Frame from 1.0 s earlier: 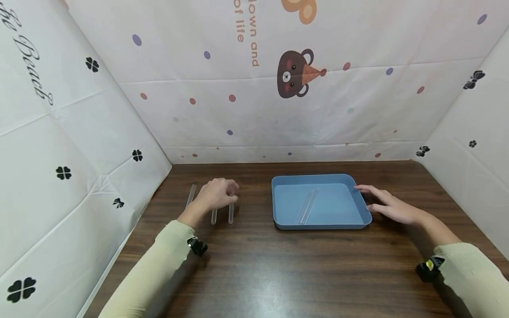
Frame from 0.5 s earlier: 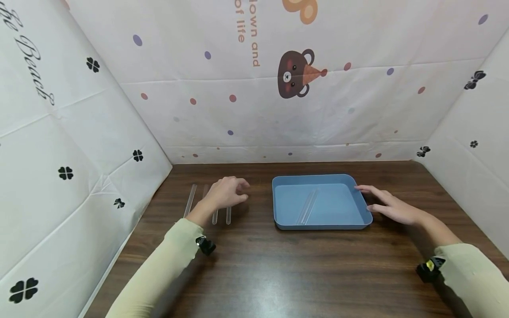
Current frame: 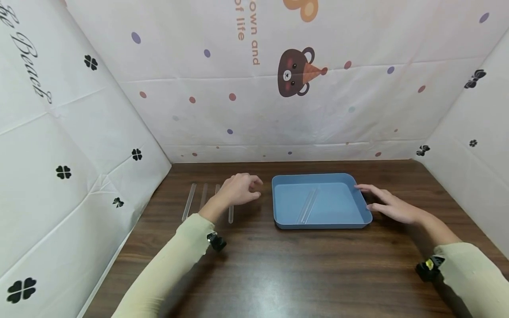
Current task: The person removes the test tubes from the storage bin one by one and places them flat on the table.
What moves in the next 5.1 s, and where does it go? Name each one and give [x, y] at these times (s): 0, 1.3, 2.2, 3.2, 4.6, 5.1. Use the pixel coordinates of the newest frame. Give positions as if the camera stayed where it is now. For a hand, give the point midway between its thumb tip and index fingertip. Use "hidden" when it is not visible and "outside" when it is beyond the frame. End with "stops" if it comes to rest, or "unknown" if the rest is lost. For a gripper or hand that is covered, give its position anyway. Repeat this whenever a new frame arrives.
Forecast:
left hand: [262, 190] [295, 195] [310, 201] [311, 210] stops

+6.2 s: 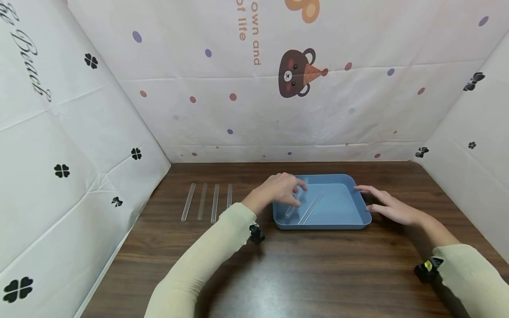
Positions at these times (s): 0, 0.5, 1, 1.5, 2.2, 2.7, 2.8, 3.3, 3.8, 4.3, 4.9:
clear test tube: [297, 199] [291, 197] [281, 195] [273, 192] [256, 192] [250, 193] [250, 193] [247, 198] [245, 202] stops
left hand: [306, 199] [301, 197] [289, 193] [279, 191] [262, 191] [256, 191] [255, 191] [252, 196] [251, 201] stops

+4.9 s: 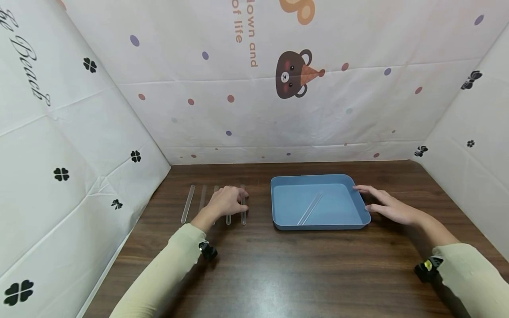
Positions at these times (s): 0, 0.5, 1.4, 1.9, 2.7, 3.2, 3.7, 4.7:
left hand: [249, 203] [249, 204] [248, 203] [248, 202] [246, 199] [249, 193] [256, 191] [277, 187]

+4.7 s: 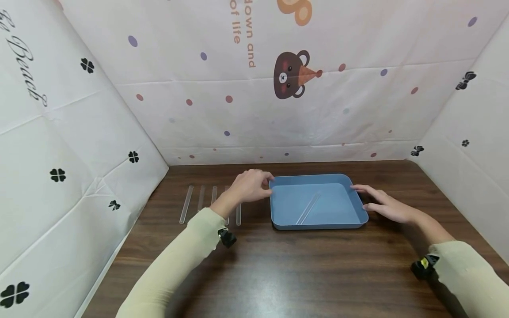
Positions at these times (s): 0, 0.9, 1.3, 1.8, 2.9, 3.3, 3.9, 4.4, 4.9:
left hand: [276, 187] [300, 193] [312, 199] [318, 205] [317, 212] [317, 211] [318, 211] [317, 208] [315, 203]

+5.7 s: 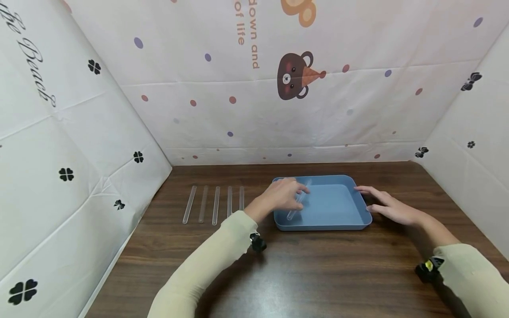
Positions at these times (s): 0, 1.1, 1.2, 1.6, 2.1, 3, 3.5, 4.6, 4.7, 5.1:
clear test tube: [300, 200] [277, 189] [273, 189] [262, 189] [258, 194] [257, 203] stops
left hand: [309, 201] [283, 189] [280, 188] [269, 188] [264, 193] [263, 202] stops

